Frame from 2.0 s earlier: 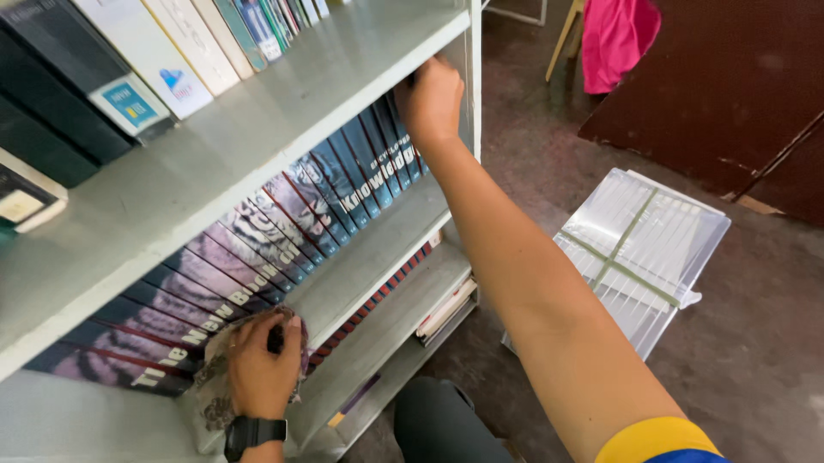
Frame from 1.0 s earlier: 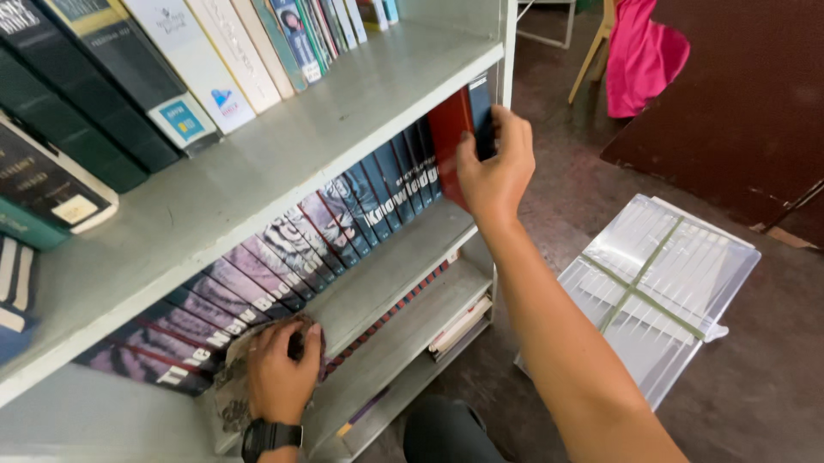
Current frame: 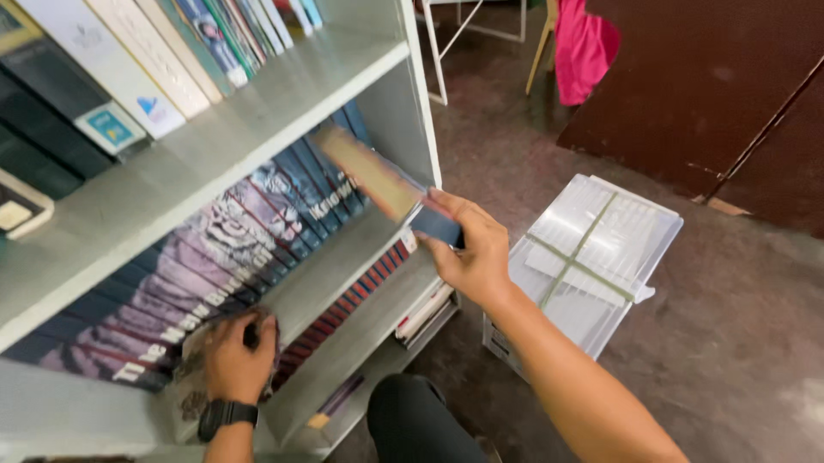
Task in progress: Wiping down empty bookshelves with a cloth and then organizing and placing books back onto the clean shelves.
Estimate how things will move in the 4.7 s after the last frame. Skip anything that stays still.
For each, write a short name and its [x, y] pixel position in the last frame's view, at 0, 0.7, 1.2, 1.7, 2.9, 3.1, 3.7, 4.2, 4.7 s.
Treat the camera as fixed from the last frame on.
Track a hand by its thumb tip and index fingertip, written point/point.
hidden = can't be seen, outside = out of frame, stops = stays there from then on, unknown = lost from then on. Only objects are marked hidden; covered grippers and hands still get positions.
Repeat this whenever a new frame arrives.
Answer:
orange encyclopedia volume with blue ABC cover: [386, 190] [351, 283] [493, 283] [438, 311] [454, 344] [449, 339] [429, 334] [414, 349] [441, 328]
left hand: [270, 329]/[259, 324] [277, 326]/[261, 321] [274, 328]/[260, 325] [332, 335]/[324, 324] [432, 345]/[444, 351] [433, 347]/[441, 354] [377, 364]/[397, 351] [349, 378]/[376, 361] [355, 381]/[380, 361]
right hand: [421, 237]/[435, 204] [409, 295]/[389, 289] [531, 284]/[548, 265] [477, 329]/[493, 297] [466, 304]/[485, 306] [454, 304]/[473, 293] [457, 305]/[462, 282] [435, 355]/[444, 333] [462, 311]/[476, 299]

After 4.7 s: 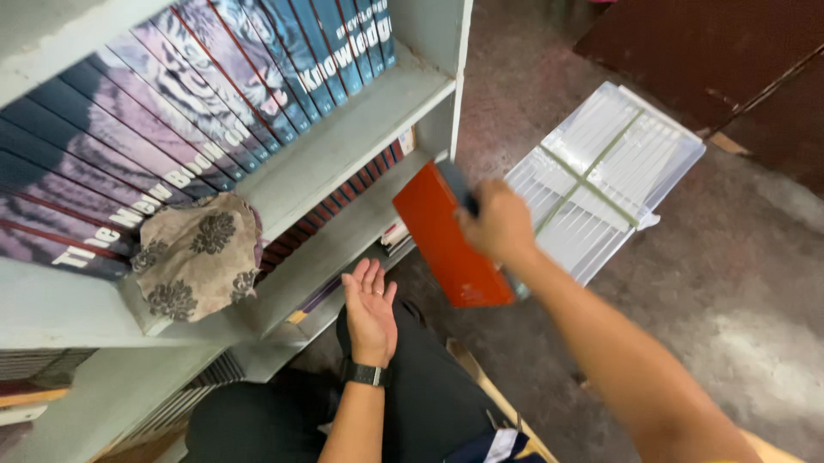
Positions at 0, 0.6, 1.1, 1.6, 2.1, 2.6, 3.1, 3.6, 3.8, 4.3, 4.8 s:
orange encyclopedia volume with blue ABC cover: [453, 238] [470, 229] [584, 162] [632, 133] [588, 147] stops
orange encyclopedia volume with meditating figure cover: [384, 32] [384, 32] [384, 32] [384, 32] [384, 32] outside outside outside [451, 26] [468, 277] [446, 270]
left hand: [342, 285]/[367, 267] [352, 285]/[377, 268] [357, 286]/[383, 267] [372, 280]/[398, 264] [401, 278]/[412, 265] [320, 205]/[320, 194] [298, 180]/[276, 170] [299, 180]/[277, 174] [299, 180]/[281, 176] [302, 179]/[283, 179] [306, 185]/[285, 181]
right hand: [464, 222]/[480, 211] [486, 208]/[499, 189] [605, 122]/[609, 96] [586, 161]/[583, 143] [462, 196]/[457, 193] outside outside outside [509, 27]/[505, 19] [456, 265]/[469, 256] [453, 256]/[466, 249]

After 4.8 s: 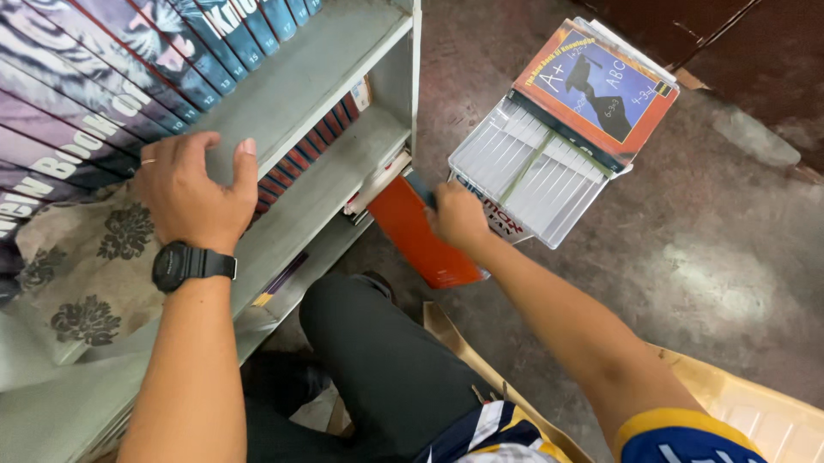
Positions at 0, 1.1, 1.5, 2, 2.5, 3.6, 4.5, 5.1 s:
orange encyclopedia volume with meditating figure cover: [422, 234] [419, 250] [432, 224] outside [610, 71] [602, 84] stops
orange encyclopedia volume with colorful children cover: [313, 6] [313, 6] [313, 6] [313, 6] [313, 6] outside outside [418, 224]
right hand: [428, 218]/[442, 209] [431, 235]/[441, 224] [458, 205]/[465, 202] outside [565, 117]/[562, 86] outside outside [433, 228]/[438, 204]

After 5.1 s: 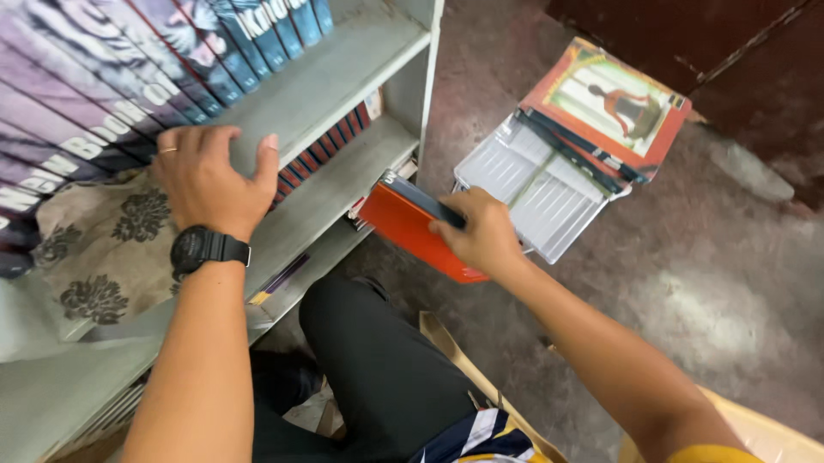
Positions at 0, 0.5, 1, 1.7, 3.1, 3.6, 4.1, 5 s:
orange encyclopedia volume with colorful children cover: [422, 229] [400, 230] [409, 240] [429, 260] [458, 253] [459, 260] [435, 263] [442, 247]
left hand: [270, 155]/[237, 147] [265, 152]/[236, 148] [267, 160]/[235, 153] [261, 156]/[232, 151] [261, 154]/[233, 149] [262, 156]/[232, 150] [261, 157]/[232, 151] [305, 174]/[283, 162]
right hand: [437, 234]/[443, 210] [397, 262]/[409, 238] [423, 284]/[424, 267] [444, 250]/[445, 235] [462, 259]/[469, 253] [459, 271]/[465, 264] [448, 259]/[455, 253] [462, 236]/[462, 230]

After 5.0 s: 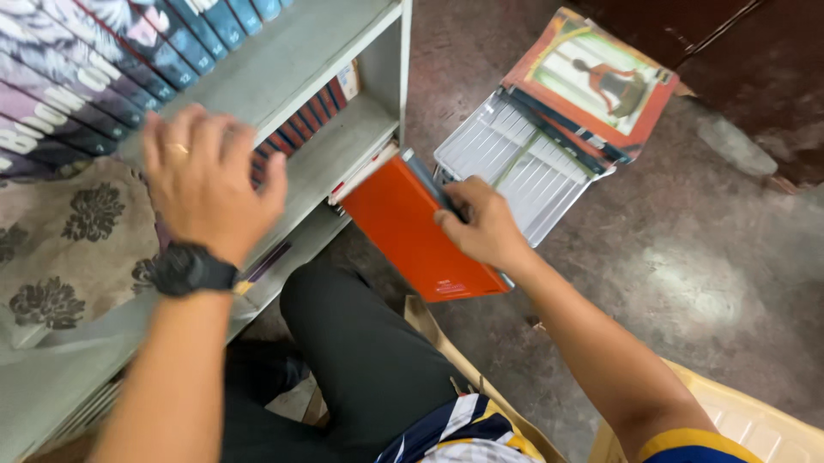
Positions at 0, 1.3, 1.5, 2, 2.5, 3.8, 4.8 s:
orange encyclopedia volume with colorful children cover: [422, 231] [426, 244] [420, 240] [433, 233] [421, 211] [601, 70] [601, 70]
left hand: [273, 158]/[249, 145] [419, 258]/[384, 232] [385, 242]/[379, 240] [369, 223]/[377, 241] [385, 223]/[387, 217] [421, 248]/[423, 244] [416, 239]/[421, 239]
right hand: [444, 219]/[444, 213] [387, 233]/[390, 229] [393, 225]/[392, 224] [424, 207]/[411, 213] [465, 204]/[465, 176] [546, 132]/[544, 122] outside

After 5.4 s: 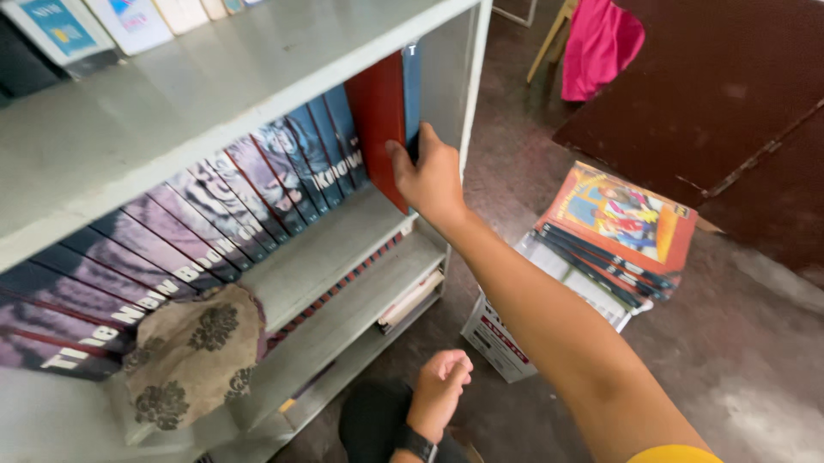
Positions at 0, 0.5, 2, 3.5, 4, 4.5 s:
orange encyclopedia volume with two people cover: [386, 126] [511, 288] [474, 365] [515, 304] [628, 168] [613, 210]
left hand: [466, 372]/[472, 366] [397, 347]/[405, 340] [399, 352]/[405, 344] [401, 348]/[408, 338] stops
right hand: [394, 151]/[423, 164] [555, 311]/[579, 290] [482, 403]/[484, 391] [575, 300]/[572, 279] [643, 175]/[655, 154] [590, 244]/[598, 249]

